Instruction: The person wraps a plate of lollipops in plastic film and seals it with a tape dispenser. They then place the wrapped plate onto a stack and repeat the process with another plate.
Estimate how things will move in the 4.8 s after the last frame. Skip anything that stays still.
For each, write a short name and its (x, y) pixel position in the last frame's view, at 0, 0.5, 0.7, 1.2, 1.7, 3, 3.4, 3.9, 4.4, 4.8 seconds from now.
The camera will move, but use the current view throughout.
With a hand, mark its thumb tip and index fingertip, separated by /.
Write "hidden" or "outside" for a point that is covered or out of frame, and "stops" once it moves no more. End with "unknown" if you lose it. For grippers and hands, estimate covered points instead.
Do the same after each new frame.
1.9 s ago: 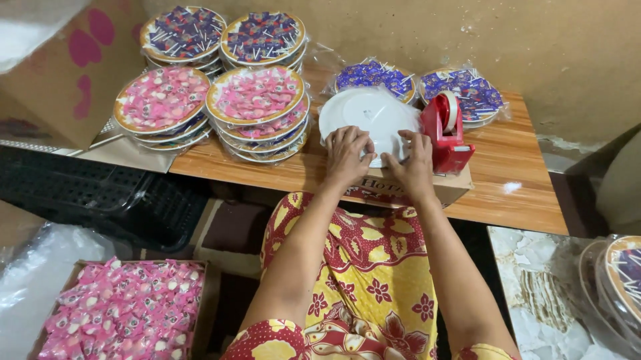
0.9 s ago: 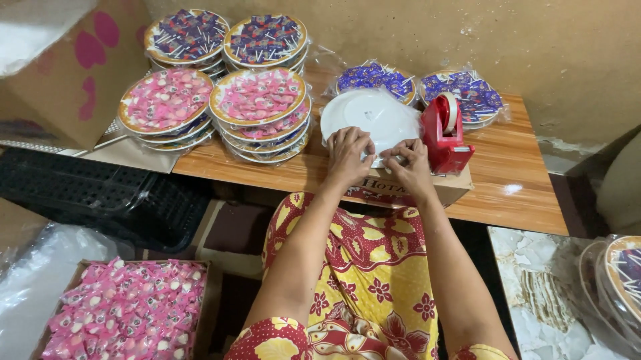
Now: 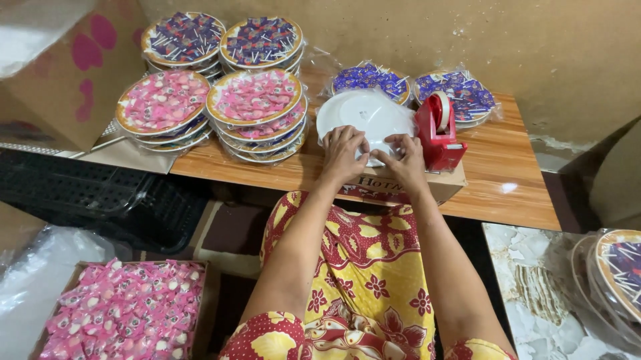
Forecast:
plastic-wrapped plate of purple lollipops: (366, 127) (365, 128) (365, 126) (364, 133) (356, 156) (356, 151) (352, 150) (357, 153) stops
left hand: (366, 155)/(364, 152) (363, 157)/(365, 152) (364, 158)/(364, 151) (366, 161)/(370, 138) (352, 183)/(377, 168) (306, 138)/(307, 140) (310, 146)/(316, 149) (306, 142)/(313, 150) (310, 147)/(312, 153) (311, 146)/(300, 145)
right hand: (371, 153)/(386, 142) (380, 146)/(390, 143) (370, 154)/(388, 143) (379, 144)/(386, 129) (401, 146)/(394, 136) (321, 150)/(316, 136) (348, 124)/(354, 110) (334, 167)/(330, 147) (356, 132)/(360, 119) (391, 135)/(401, 127)

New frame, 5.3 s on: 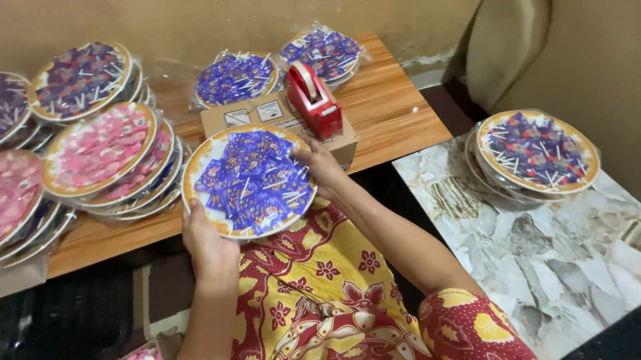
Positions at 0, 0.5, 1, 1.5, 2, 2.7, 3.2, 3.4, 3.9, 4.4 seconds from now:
plastic-wrapped plate of purple lollipops: (250, 180) (401, 185) (591, 194) (614, 236) (584, 221) (594, 219) (587, 235) (587, 235) (587, 235) hidden
left hand: (191, 196)/(188, 190) (342, 195)/(337, 178) (514, 209)/(521, 173) (552, 228)/(564, 215) (522, 213)/(534, 199) (529, 206)/(523, 196) (502, 202)/(501, 193) (474, 175)/(479, 164) (323, 101)/(330, 82) (177, 69)/(176, 57)
right hand: (294, 151)/(301, 137) (445, 174)/(440, 158) outside/(640, 197) outside (631, 247)/(635, 242) outside (617, 205)/(624, 196) (555, 164)/(558, 155) (389, 80)/(392, 63) (237, 52)/(232, 28)

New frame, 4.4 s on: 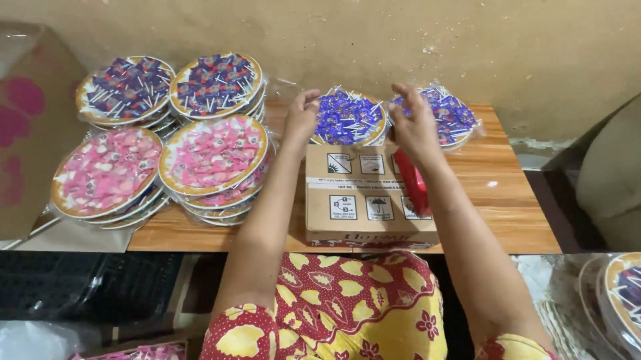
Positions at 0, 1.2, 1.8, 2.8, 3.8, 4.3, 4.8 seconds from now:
plastic-wrapped plate of purple lollipops: (347, 119) (339, 113) (335, 81) (355, 174) (348, 202) (344, 213) (340, 223)
left hand: (317, 105)/(319, 93) (311, 138)/(301, 129) (316, 100)/(306, 81) (303, 215)/(320, 171) (345, 262)/(330, 226) (304, 304)/(295, 297) (302, 319)/(295, 297)
right hand: (387, 110)/(391, 87) (365, 127)/(377, 113) (360, 109)/(370, 90) (401, 158)/(403, 155) (442, 229)/(411, 216) (452, 275)/(430, 262) (422, 323)/(436, 282)

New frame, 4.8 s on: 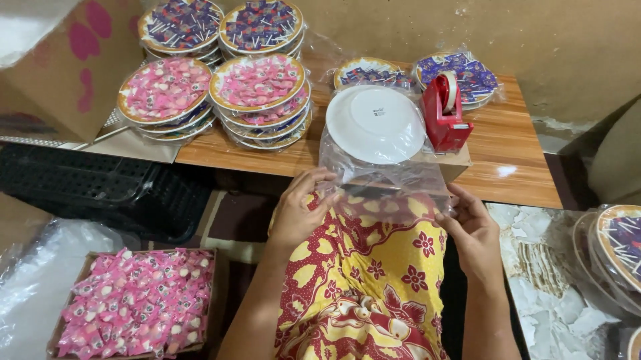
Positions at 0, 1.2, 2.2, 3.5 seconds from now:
left hand: (338, 197)/(333, 178) (328, 180)/(325, 180) (317, 181)/(322, 177) (336, 141)/(331, 123)
right hand: (436, 218)/(451, 186) (425, 233)/(434, 226) (362, 167)/(352, 119) (356, 161)/(363, 126)

